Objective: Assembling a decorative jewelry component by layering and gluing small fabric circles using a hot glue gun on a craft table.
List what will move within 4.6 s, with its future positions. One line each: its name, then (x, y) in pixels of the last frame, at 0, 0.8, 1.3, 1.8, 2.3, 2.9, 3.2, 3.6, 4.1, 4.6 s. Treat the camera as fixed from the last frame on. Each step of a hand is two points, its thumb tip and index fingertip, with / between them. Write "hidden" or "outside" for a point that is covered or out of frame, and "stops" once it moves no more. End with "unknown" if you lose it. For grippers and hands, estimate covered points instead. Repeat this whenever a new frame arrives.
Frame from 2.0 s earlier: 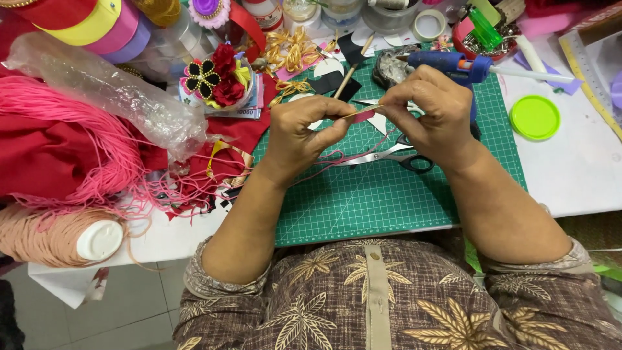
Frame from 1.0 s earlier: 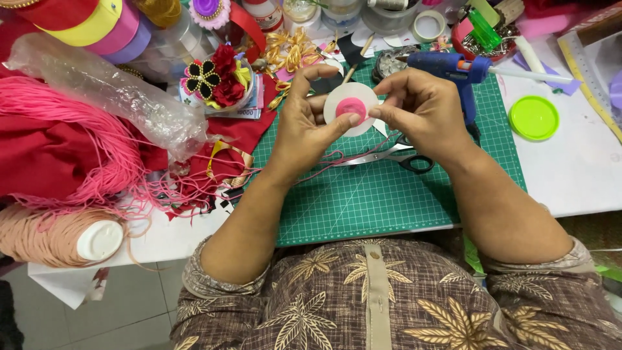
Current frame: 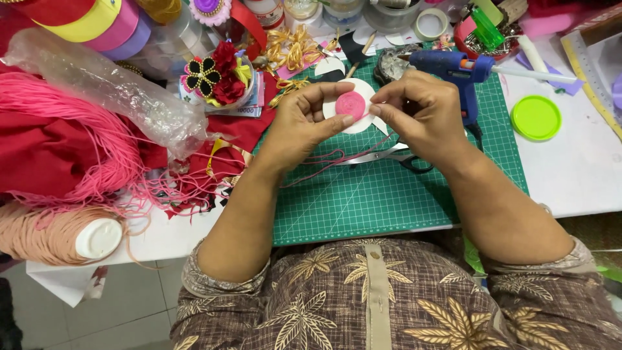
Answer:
white disc with coiled pink cord: (350, 106) (340, 86) (339, 82) (335, 81) (332, 80) (333, 81) (332, 81) (334, 82) (336, 83) (340, 84)
blue hot glue gun: (455, 69) (455, 69) (455, 69) (478, 66) (409, 124) (404, 125) (405, 123) (410, 117) (418, 112) (421, 107)
left hand: (360, 122)/(357, 85) (341, 110)/(334, 65) (345, 107)/(321, 50) (340, 104)/(301, 44) (339, 100)/(295, 45) (339, 99)/(296, 43) (337, 99)/(298, 43) (339, 96)/(299, 44) (340, 102)/(302, 44) (336, 105)/(304, 44)
right hand: (368, 105)/(373, 99) (375, 111)/(373, 107) (463, 114)/(491, 85) (462, 93)/(457, 92) (405, 149)/(419, 125) (402, 150)/(421, 125) (401, 150)/(420, 125) (404, 143)/(425, 119) (410, 138)/(427, 135) (414, 133)/(431, 132)

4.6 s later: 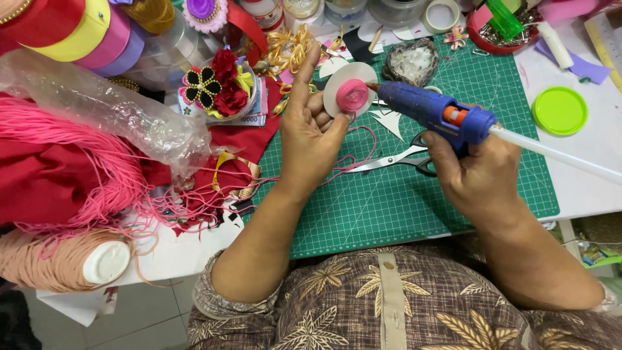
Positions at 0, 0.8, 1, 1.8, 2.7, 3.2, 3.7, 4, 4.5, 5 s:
white disc with coiled pink cord: (351, 91) (353, 94) (352, 96) (351, 95) (349, 91) (343, 85) (336, 82) (346, 89) (357, 105) (362, 117)
blue hot glue gun: (441, 112) (438, 110) (435, 112) (412, 130) (472, 62) (480, 57) stops
left hand: (348, 113)/(311, 50) (345, 112)/(320, 54) (344, 112)/(323, 56) (338, 114)/(325, 59) (356, 115)/(304, 49) (351, 110)/(297, 46) (346, 105)/(289, 47) (352, 112)/(303, 48) (355, 128)/(344, 70) (357, 138)/(356, 81)
right hand: (431, 138)/(450, 135) (428, 136)/(449, 147) (426, 139)/(445, 143) (408, 151)/(425, 128) (465, 82)/(473, 91) (472, 127)/(493, 124) (360, 124)/(359, 115) (383, 108)/(387, 107) (389, 117)/(393, 105) (384, 125)/(385, 96)

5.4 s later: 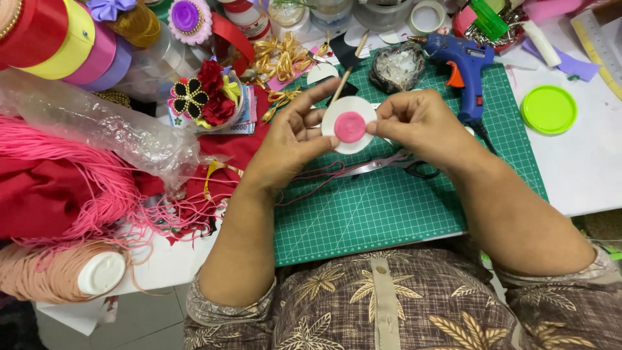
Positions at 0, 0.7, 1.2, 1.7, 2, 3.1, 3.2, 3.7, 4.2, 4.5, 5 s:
white disc with coiled pink cord: (349, 124) (347, 94) (351, 108) (355, 93) (354, 98) (354, 101) (353, 102) (349, 103) (354, 108) (354, 105) (348, 106)
left hand: (343, 145)/(337, 80) (340, 116)/(298, 67) (341, 124)/(310, 68) (351, 120)/(310, 71) (347, 119)/(304, 71) (353, 126)/(318, 78) (352, 126)/(317, 79) (346, 125)/(312, 79) (349, 130)/(317, 76) (353, 128)/(320, 78) (348, 129)/(316, 79)
right hand: (371, 129)/(372, 129) (362, 116)/(376, 124) (366, 119)/(373, 121) (366, 108)/(383, 120) (361, 116)/(379, 125) (368, 112)/(374, 120) (367, 114)/(373, 121) (363, 118)/(370, 122) (374, 121)/(374, 119) (370, 119)/(373, 123) (364, 120)/(371, 126)

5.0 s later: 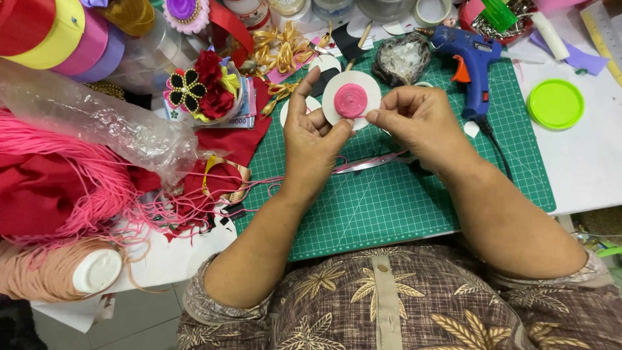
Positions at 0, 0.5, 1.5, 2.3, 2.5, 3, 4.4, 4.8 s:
left hand: (351, 123)/(318, 71) (354, 123)/(320, 69) (351, 129)/(321, 72) (353, 126)/(319, 72) (353, 125)/(319, 71) (359, 124)/(322, 69) (347, 117)/(306, 77) (346, 116)/(295, 58)
right hand: (368, 115)/(375, 121) (368, 110)/(374, 119) (369, 119)/(374, 121) (369, 110)/(373, 119) (370, 117)/(373, 119) (369, 110)/(372, 118) (353, 118)/(357, 134) (370, 116)/(374, 83)

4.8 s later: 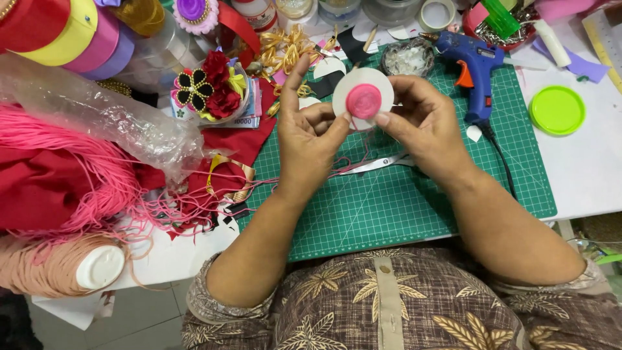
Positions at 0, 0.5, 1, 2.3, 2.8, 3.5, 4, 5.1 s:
white disc with coiled pink cord: (363, 98) (376, 109) (384, 110) (384, 112) (381, 115) (377, 127) (369, 105) (346, 86)
left hand: (352, 116)/(303, 60) (356, 123)/(334, 77) (362, 127)/(338, 75) (367, 124)/(367, 104) (363, 115)/(364, 99) (366, 125)/(365, 112) (348, 112)/(348, 100) (330, 102)/(324, 93)
right hand: (376, 117)/(380, 85) (374, 122)/(377, 102) (383, 110)/(387, 89) (384, 111)/(378, 96) (380, 113)/(371, 104) (376, 122)/(361, 120) (396, 106)/(404, 70) (360, 124)/(363, 117)

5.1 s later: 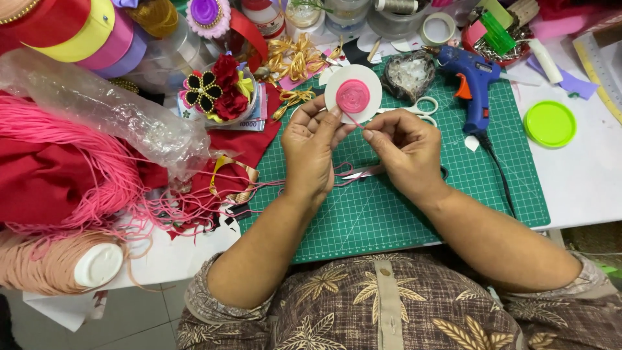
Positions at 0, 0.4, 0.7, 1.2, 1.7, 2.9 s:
white disc with coiled pink cord: (353, 94) (361, 100) (367, 103) (370, 104) (373, 112) (335, 94)
left hand: (337, 109)/(331, 100) (347, 113)/(341, 103) (351, 112)/(352, 106) (355, 115)/(356, 106) (367, 119)/(363, 112) (335, 102)/(331, 89)
right hand: (365, 131)/(368, 124) (371, 121)/(375, 125) (380, 117)/(380, 127) (381, 120)/(384, 127) (388, 121)/(390, 129) (476, 108)/(504, 111)

